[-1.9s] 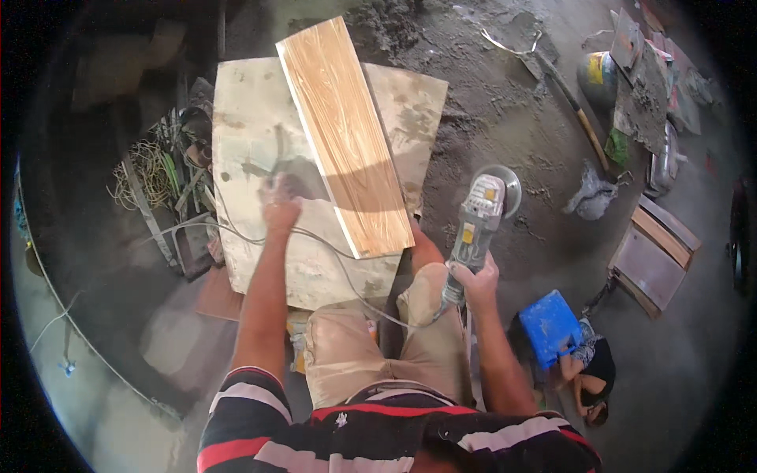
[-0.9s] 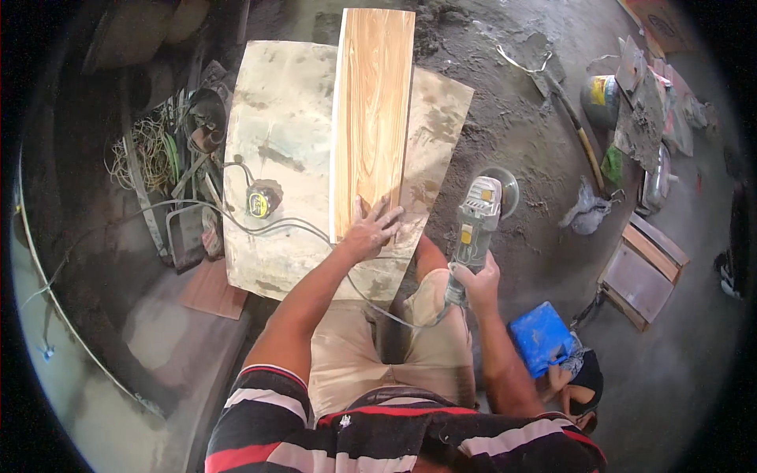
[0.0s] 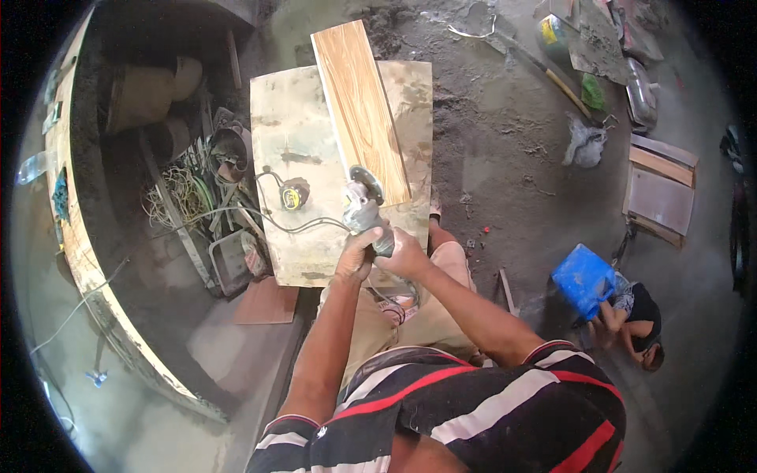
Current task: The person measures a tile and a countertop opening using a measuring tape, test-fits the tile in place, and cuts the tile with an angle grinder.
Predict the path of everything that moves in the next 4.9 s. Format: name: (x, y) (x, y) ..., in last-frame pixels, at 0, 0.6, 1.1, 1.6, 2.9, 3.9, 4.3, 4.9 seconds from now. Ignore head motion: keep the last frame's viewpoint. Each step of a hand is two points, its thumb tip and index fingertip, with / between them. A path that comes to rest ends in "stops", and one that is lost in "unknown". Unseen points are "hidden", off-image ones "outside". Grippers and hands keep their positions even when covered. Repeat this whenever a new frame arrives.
gray corded angle grinder: (365, 210) (345, 226) (358, 219) (368, 204) (391, 176) (390, 177) stops
left hand: (377, 230)/(381, 219) (337, 240)/(356, 232) (338, 223)/(360, 213) (348, 202)/(369, 196) (405, 195)/(395, 185) (404, 195)/(398, 186) (403, 198)/(398, 189) (403, 201)/(397, 192)
right hand: (374, 257)/(382, 225) (347, 281)/(352, 262) (354, 262)/(353, 250) (365, 244)/(369, 230) (391, 213)/(403, 201) (390, 212)/(399, 202) stops

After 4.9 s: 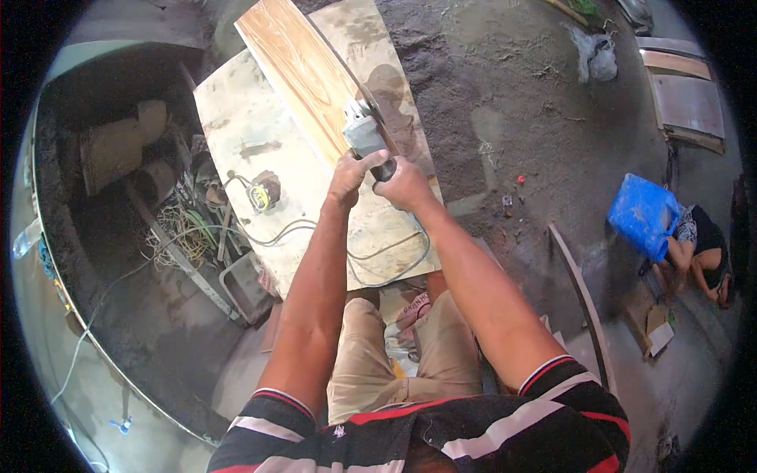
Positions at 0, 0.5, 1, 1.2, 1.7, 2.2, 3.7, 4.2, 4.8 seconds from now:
gray corded angle grinder: (367, 138) (374, 150) (371, 147) (369, 147) (369, 146) (373, 152) (381, 167) (388, 174) (384, 149)
left hand: (385, 155)/(380, 149) (390, 167)/(385, 160) (379, 159)/(370, 159) (381, 158)/(371, 158) (377, 158)/(367, 168) (379, 165)/(368, 173) (383, 175)/(368, 182) (387, 184)/(370, 185) (370, 171)/(365, 170)
right hand: (379, 185)/(391, 169) (384, 193)/(395, 175) (381, 192)/(394, 174) (381, 192)/(394, 176) (379, 191)/(392, 176) (383, 198)/(395, 181) (390, 213)/(403, 192) (396, 221)/(408, 198) (387, 194)/(402, 171)

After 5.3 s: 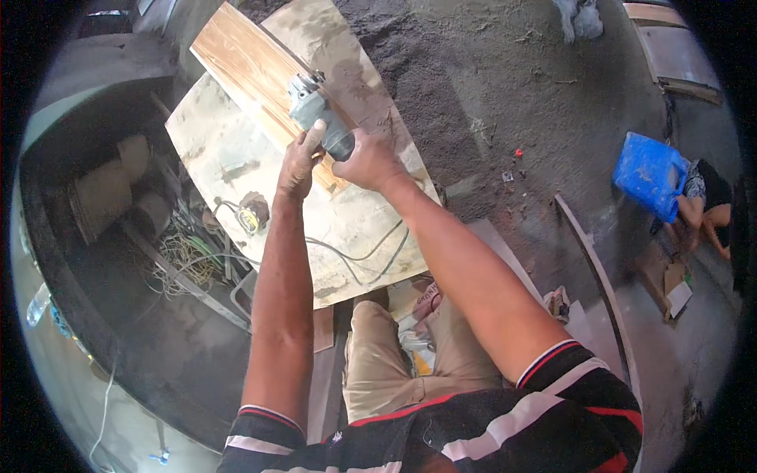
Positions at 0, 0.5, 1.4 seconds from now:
left hand: (319, 124)/(326, 137) (329, 124)/(329, 132) (333, 132)/(331, 145)

